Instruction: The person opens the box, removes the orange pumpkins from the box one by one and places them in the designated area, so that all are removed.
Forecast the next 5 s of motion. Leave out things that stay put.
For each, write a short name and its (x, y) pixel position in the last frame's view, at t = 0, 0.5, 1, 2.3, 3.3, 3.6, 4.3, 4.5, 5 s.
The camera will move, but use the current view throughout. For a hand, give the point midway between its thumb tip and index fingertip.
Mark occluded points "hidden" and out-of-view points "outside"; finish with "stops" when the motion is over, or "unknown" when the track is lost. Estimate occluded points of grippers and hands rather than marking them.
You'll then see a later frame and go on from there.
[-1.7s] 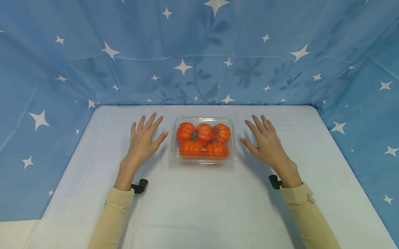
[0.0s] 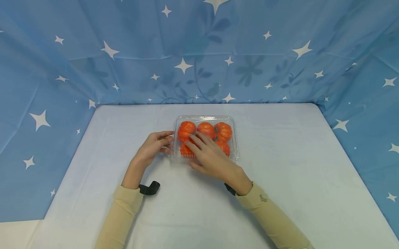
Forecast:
right hand: (190, 153) (189, 152) (189, 150) (200, 151) (219, 153) (223, 151) (231, 149) stops

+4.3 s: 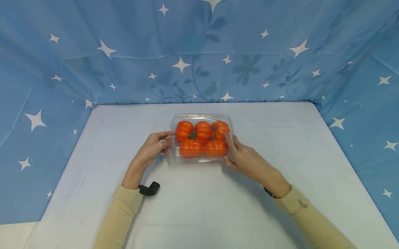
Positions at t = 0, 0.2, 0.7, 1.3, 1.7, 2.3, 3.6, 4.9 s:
right hand: (229, 148) (231, 148) (232, 147) (236, 131) (237, 115) (234, 99) (229, 105) (228, 119)

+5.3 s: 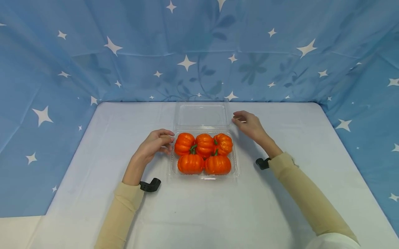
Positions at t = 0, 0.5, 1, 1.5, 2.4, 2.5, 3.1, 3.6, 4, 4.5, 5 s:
small orange pumpkin: (223, 144) (223, 144) (223, 144) (223, 145) (223, 145) (223, 145) (224, 143) (227, 139) (233, 133) (239, 128) (245, 124)
right hand: (236, 117) (230, 130) (226, 142) (225, 144) (225, 146) (225, 146) (227, 143) (234, 139) (240, 133) (247, 128) (254, 125)

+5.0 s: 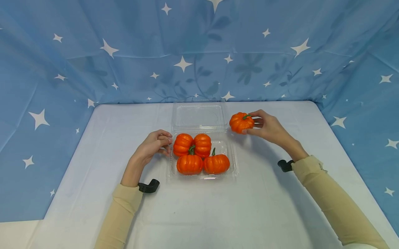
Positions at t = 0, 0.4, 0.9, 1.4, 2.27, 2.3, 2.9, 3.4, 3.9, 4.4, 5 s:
small orange pumpkin: (241, 123) (247, 123) (249, 120) stops
right hand: (251, 124) (256, 123) (258, 120) (257, 117) (254, 120) (254, 120) (243, 126) (230, 141) (220, 154) (217, 159) (215, 161)

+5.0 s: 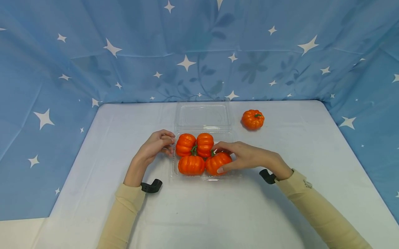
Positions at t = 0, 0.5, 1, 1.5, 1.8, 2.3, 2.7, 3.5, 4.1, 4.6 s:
small orange pumpkin: (219, 164) (220, 163) (223, 161) (225, 158) (228, 152) (236, 144) (247, 140) (272, 133) (277, 125) (277, 122)
right hand: (218, 162) (220, 162) (227, 160) (230, 158) (234, 152) (244, 145) (254, 142) (281, 135) (285, 127) (285, 122)

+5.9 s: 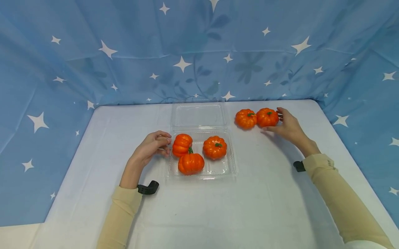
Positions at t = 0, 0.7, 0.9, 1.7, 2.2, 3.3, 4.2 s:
right hand: (275, 117) (281, 116) (275, 120) (244, 135) (230, 143) (217, 148) (216, 148)

